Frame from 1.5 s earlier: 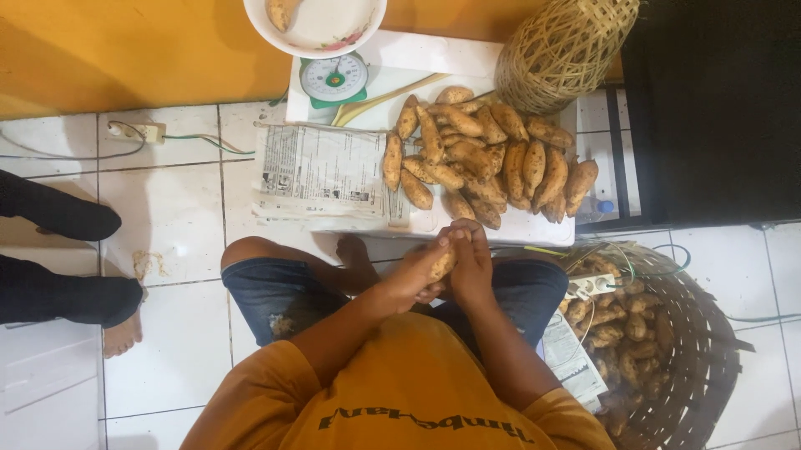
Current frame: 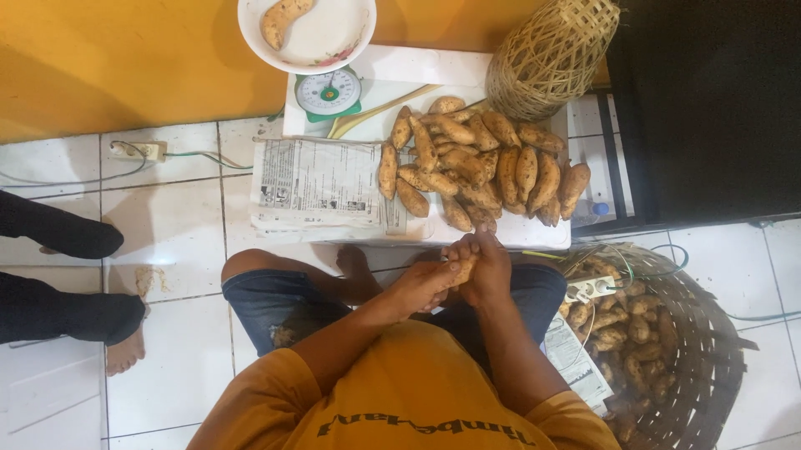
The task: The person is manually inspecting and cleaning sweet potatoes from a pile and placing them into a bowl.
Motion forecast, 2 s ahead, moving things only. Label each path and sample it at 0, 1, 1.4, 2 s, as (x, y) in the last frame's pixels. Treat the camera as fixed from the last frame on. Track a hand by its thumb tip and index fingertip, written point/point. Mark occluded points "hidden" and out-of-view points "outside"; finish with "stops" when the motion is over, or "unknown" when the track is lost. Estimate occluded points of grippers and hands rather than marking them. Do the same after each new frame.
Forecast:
right hand: (486, 224)/(477, 252) (495, 222)/(485, 252) (499, 222)/(492, 253) (510, 219)/(501, 254)

